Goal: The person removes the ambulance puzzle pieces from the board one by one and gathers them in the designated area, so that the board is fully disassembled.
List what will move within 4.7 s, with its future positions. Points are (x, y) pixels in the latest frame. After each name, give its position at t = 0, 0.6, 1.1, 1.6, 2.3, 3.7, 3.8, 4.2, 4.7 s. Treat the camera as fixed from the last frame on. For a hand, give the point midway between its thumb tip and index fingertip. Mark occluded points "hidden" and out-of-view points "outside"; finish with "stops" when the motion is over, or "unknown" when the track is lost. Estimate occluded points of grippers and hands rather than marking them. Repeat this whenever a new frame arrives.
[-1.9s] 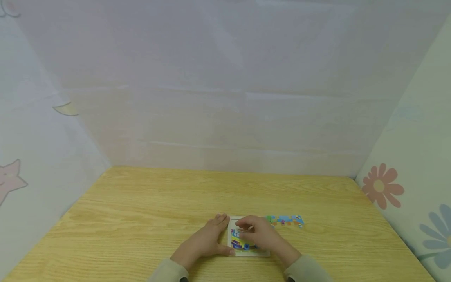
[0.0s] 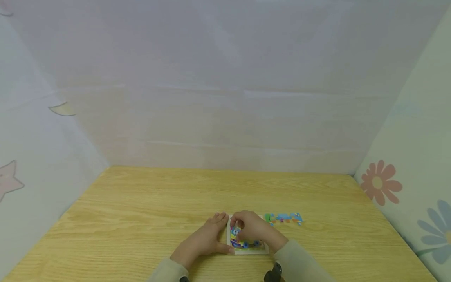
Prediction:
puzzle piece with ambulance windshield: (235, 232) (235, 231) (236, 230) (237, 228) (252, 226) (272, 228) (272, 228) (274, 229) (274, 232)
right hand: (229, 234) (229, 234) (228, 229) (231, 222) (245, 218) (265, 221) (265, 222) (266, 224) (267, 226)

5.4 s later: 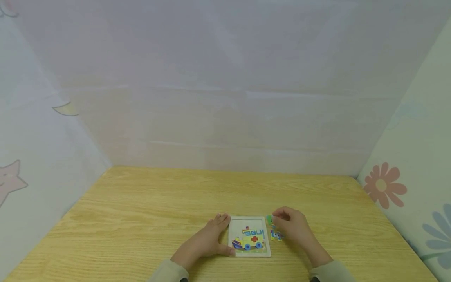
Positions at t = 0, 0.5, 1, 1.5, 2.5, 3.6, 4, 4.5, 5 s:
right hand: (267, 218) (257, 218) (248, 223) (242, 230) (239, 236) stops

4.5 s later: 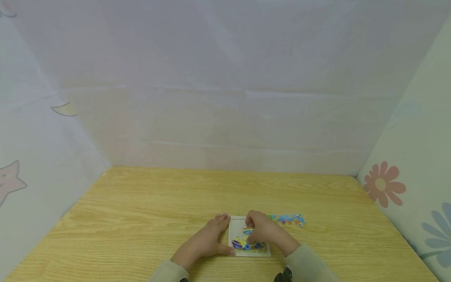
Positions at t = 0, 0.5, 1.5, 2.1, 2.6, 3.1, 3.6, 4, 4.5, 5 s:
yellow puzzle piece with red siren: (248, 233) (248, 233) (249, 232) (250, 230) (254, 231) (262, 230) (270, 231) (276, 230) (281, 231) (287, 232)
right hand: (241, 235) (241, 235) (242, 234) (243, 228) (246, 222) (255, 222) (263, 221) (269, 221) (274, 223) (279, 224)

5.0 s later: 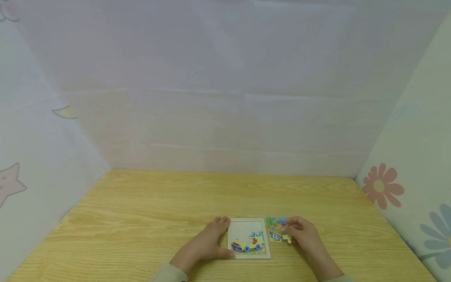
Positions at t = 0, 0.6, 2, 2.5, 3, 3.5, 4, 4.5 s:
right hand: (278, 226) (280, 228) (278, 221) (269, 221) (255, 226) (248, 234) (246, 238) (246, 240)

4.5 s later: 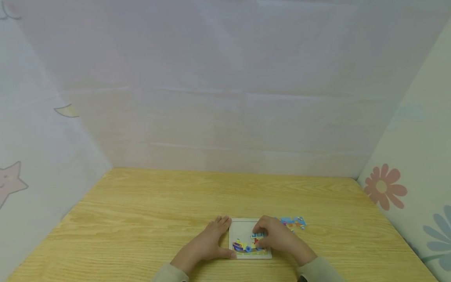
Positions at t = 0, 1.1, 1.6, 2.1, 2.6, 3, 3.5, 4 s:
puzzle piece with red cross and blue windows: (258, 237) (257, 236) (257, 236) (258, 235) (258, 235) (258, 235) (263, 232) (274, 231)
right hand: (248, 240) (249, 239) (249, 239) (248, 239) (250, 237) (253, 230) (257, 225) (266, 223)

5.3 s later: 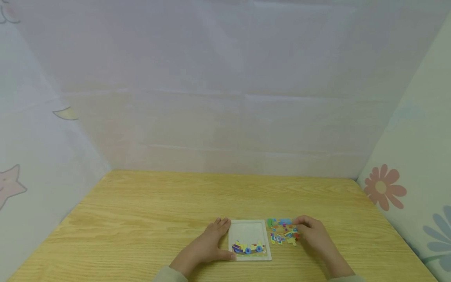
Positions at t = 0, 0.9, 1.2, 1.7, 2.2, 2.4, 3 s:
right hand: (289, 226) (297, 231) (295, 232) (295, 232) (295, 229) (293, 224) (288, 217)

